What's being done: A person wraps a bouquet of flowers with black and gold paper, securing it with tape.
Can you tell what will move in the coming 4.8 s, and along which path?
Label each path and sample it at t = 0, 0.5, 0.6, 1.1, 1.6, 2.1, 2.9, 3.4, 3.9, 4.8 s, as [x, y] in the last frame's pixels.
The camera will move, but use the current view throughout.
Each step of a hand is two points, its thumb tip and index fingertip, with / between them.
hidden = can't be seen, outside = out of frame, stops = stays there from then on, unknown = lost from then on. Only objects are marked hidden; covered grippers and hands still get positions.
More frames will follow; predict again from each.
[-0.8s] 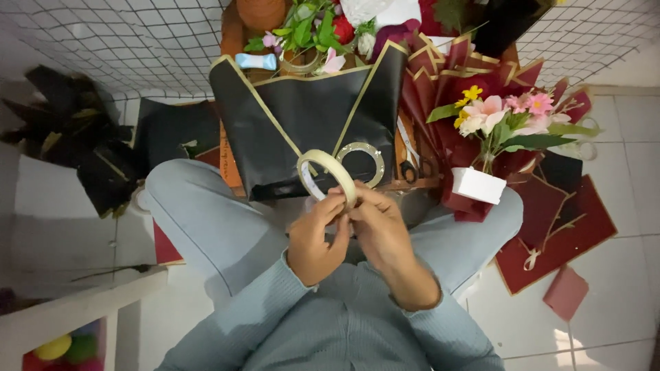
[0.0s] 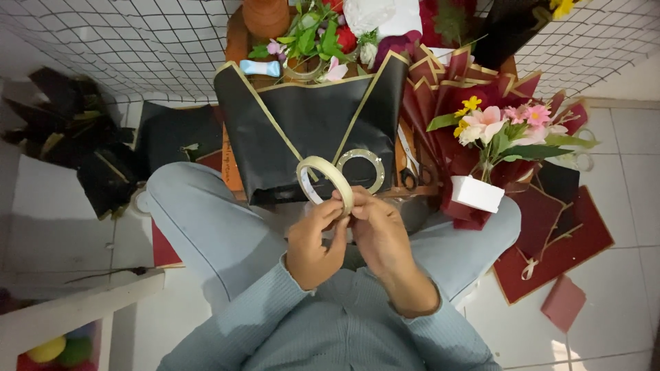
cream-colored tape roll: [325, 185] [327, 185] [326, 187] [326, 190] [330, 188] [334, 185] [341, 206] [342, 215] [340, 213] [348, 225]
black-handled scissors: [410, 163] [410, 163] [410, 163] [410, 163] [410, 163] [410, 163] [410, 163] [416, 158] [425, 180] [400, 224]
left hand: [350, 214]/[344, 200] [345, 215]/[343, 194] [342, 216]/[340, 193] [338, 211]/[339, 179] [331, 196]/[340, 193] [334, 191]/[339, 183] [343, 203]/[351, 176] [352, 201]/[358, 179] [349, 203]/[351, 173] [364, 219]/[370, 189]
right hand: [353, 208]/[338, 200] [345, 206]/[344, 193] [348, 202]/[346, 196] [340, 196]/[344, 194] [342, 208]/[345, 188] [332, 229]/[326, 200] [361, 222]/[354, 211] [411, 184]/[421, 178] [431, 196]/[438, 177] [427, 250]/[412, 213]

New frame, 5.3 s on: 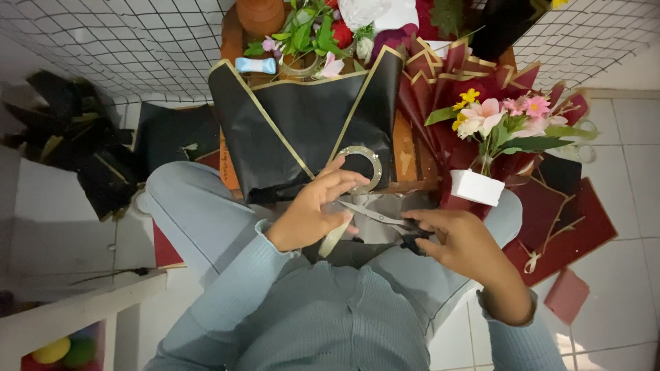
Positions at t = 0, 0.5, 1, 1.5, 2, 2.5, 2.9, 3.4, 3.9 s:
cream-colored tape roll: [335, 234] [341, 220] [365, 222] [394, 181] [398, 170] [402, 165] stops
black-handled scissors: [390, 222] [416, 198] [414, 176] [411, 172] [409, 169] stops
left hand: [352, 217]/[366, 183] [356, 208]/[363, 160] [381, 214]/[385, 172] [340, 190]/[339, 155] [303, 172]/[325, 158] [295, 165]/[315, 164] [308, 196]/[312, 195] [312, 204]/[317, 188] [316, 201]/[324, 183]
right hand: [420, 243]/[408, 214] [416, 220]/[429, 203] [407, 207]/[402, 187] [408, 174]/[405, 165] [370, 149]/[365, 127] [315, 175]/[318, 175] [335, 179]/[336, 172] [317, 176]/[320, 174] [322, 181]/[321, 157]

